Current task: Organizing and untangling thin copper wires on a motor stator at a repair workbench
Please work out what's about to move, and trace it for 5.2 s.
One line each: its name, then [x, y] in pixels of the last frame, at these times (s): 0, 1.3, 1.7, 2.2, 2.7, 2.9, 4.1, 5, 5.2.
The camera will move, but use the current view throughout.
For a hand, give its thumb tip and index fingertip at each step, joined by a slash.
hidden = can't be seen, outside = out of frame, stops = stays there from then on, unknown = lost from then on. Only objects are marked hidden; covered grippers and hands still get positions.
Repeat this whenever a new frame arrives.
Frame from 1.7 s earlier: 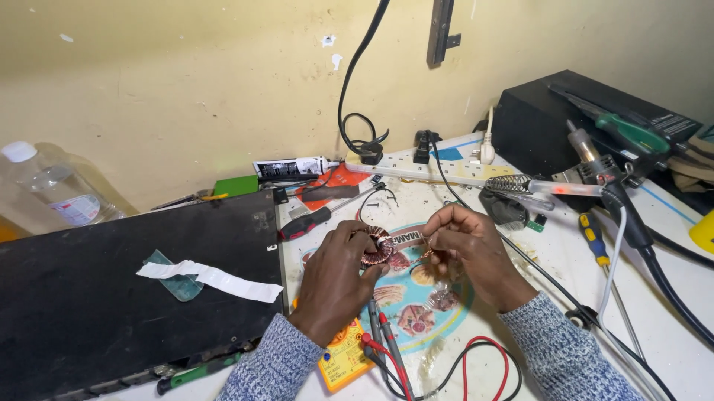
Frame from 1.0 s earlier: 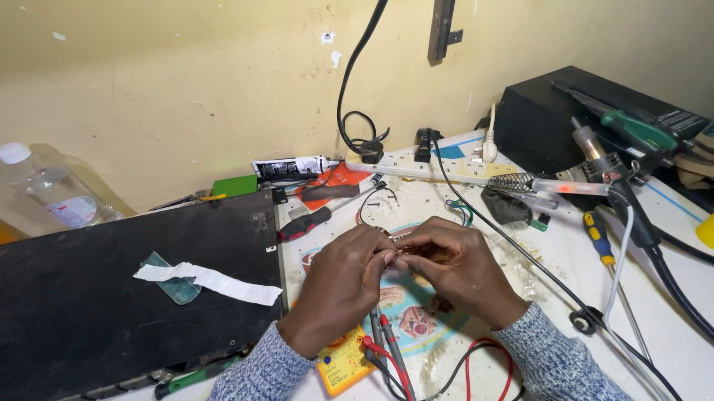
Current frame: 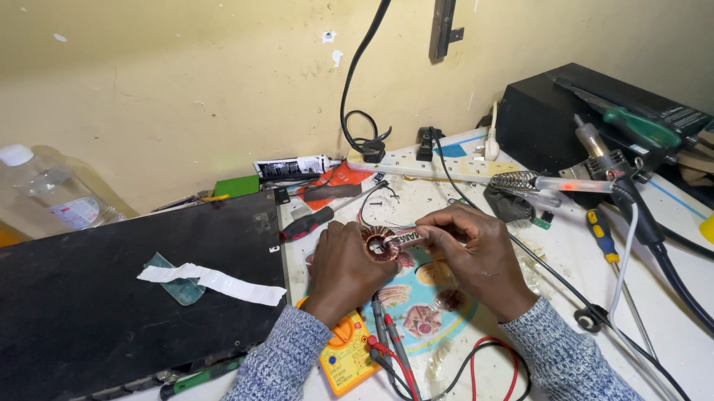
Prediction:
copper-wound ring coil with wire leads: [379, 244] [393, 251] [399, 245] [416, 249] stops
left hand: [399, 268]/[362, 240] [381, 259]/[386, 234] [378, 260]/[385, 250] [362, 238]/[374, 235] [374, 238]/[383, 233] [394, 237]/[405, 232] [362, 224]/[367, 217] [394, 247]/[407, 231] [399, 245]/[405, 229]
right hand: [424, 227]/[420, 222] [404, 257]/[403, 250] [387, 259]/[410, 231] [427, 238]/[421, 227] [414, 232]/[409, 214] [416, 222]/[409, 207] [397, 260]/[395, 252] [404, 238]/[414, 204] [402, 242]/[411, 215]

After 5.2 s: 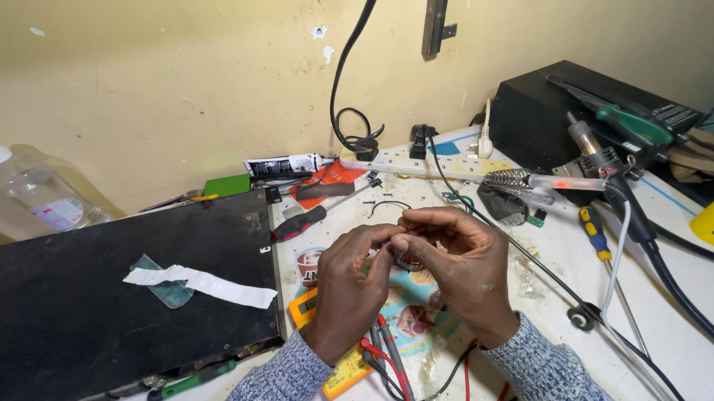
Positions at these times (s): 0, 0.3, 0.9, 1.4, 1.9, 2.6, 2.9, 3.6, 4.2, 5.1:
copper-wound ring coil with wire leads: [409, 253] [412, 254] [416, 254] [415, 253] [408, 250] [413, 238] [411, 251] [411, 252] [410, 247] [417, 252]
left hand: [394, 245]/[400, 229] [394, 245]/[404, 234] [402, 252]/[413, 231] [405, 257]/[423, 247] [383, 264]/[403, 259] [344, 213]/[358, 207] [356, 220]/[358, 213] [377, 231]/[378, 223] [394, 251]/[395, 235] [406, 229]/[395, 180]
right hand: [398, 242]/[406, 215] [403, 238]/[410, 223] [416, 232]/[416, 226] [416, 248]/[412, 249] [415, 235]/[411, 249] [420, 224]/[416, 243] [409, 232]/[415, 234] [391, 255]/[387, 251] [405, 251]/[391, 242] [421, 225]/[418, 225]

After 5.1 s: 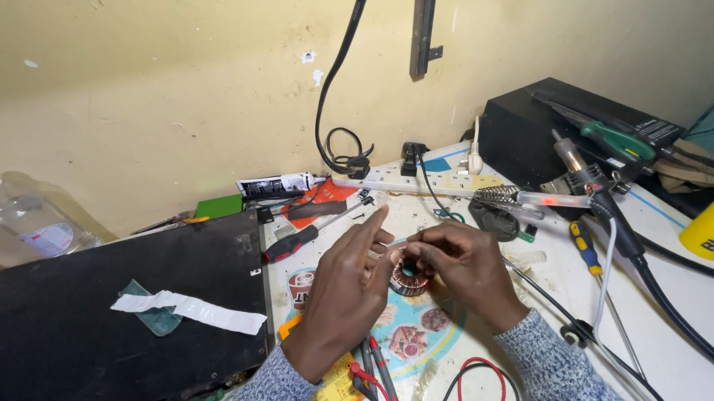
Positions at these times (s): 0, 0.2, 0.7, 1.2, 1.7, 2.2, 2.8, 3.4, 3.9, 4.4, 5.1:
copper-wound ring coil with wire leads: [408, 274] [410, 271] [401, 261] [389, 257] [396, 265] [402, 269] [415, 267] [416, 277] [421, 280] stops
left hand: [396, 251]/[384, 202] [424, 290]/[390, 244] [416, 284]/[384, 246] [404, 275]/[378, 243] [381, 282]/[393, 246] [391, 274]/[395, 245] [382, 257]/[400, 227] [377, 256]/[396, 218] [404, 262]/[397, 222] [428, 259]/[432, 238] [424, 254]/[425, 248]
right hand: [412, 246]/[409, 246] [420, 242]/[419, 243] [418, 253]/[427, 250] [400, 267]/[411, 270] [404, 271]/[416, 268] [413, 274]/[421, 266] [395, 296]/[397, 244] [418, 311]/[398, 256] [430, 261]/[426, 258] [440, 250]/[437, 252] [436, 258]/[428, 243]

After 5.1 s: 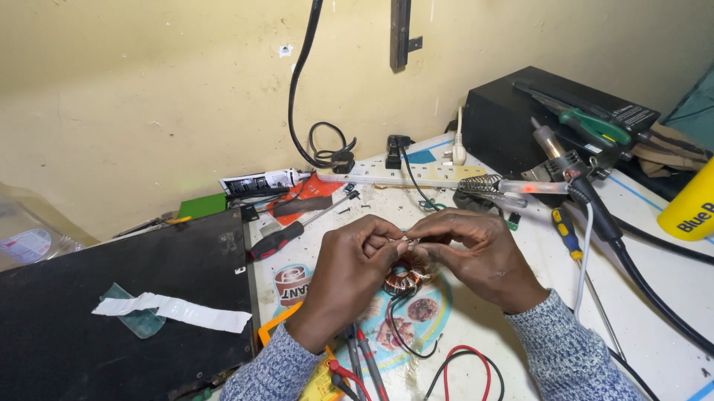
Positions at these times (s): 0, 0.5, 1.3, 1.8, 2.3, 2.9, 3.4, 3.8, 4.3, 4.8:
copper-wound ring coil with wire leads: [402, 275] [401, 274] [407, 274] [385, 244] [371, 243] [393, 254] [392, 256] [401, 257] stops
left hand: [402, 246]/[404, 240] [395, 248]/[396, 239] [414, 247]/[394, 218] [396, 247]/[371, 229] [361, 233]/[365, 237] [376, 239]/[378, 233] [379, 244]/[378, 247] [361, 232]/[362, 231] [345, 197]/[345, 198] [385, 227]/[377, 220]
right hand: [414, 249]/[406, 234] [424, 248]/[423, 237] [429, 246]/[426, 237] [443, 225]/[445, 215] [406, 256]/[407, 255] [401, 256]/[415, 250] [395, 274]/[395, 218] [397, 263]/[399, 230] [407, 262]/[409, 225] [413, 232]/[396, 220]

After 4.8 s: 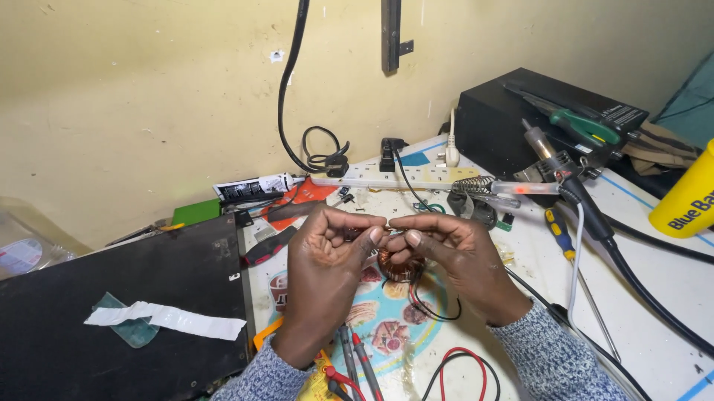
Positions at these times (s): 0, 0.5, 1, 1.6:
left hand: [380, 231]/[372, 224] [387, 244]/[397, 236] [392, 251]/[398, 246] [384, 243]/[387, 243]
right hand: [408, 235]/[391, 223] [404, 243]/[396, 221] [407, 244]/[410, 231] [394, 251]/[392, 244]

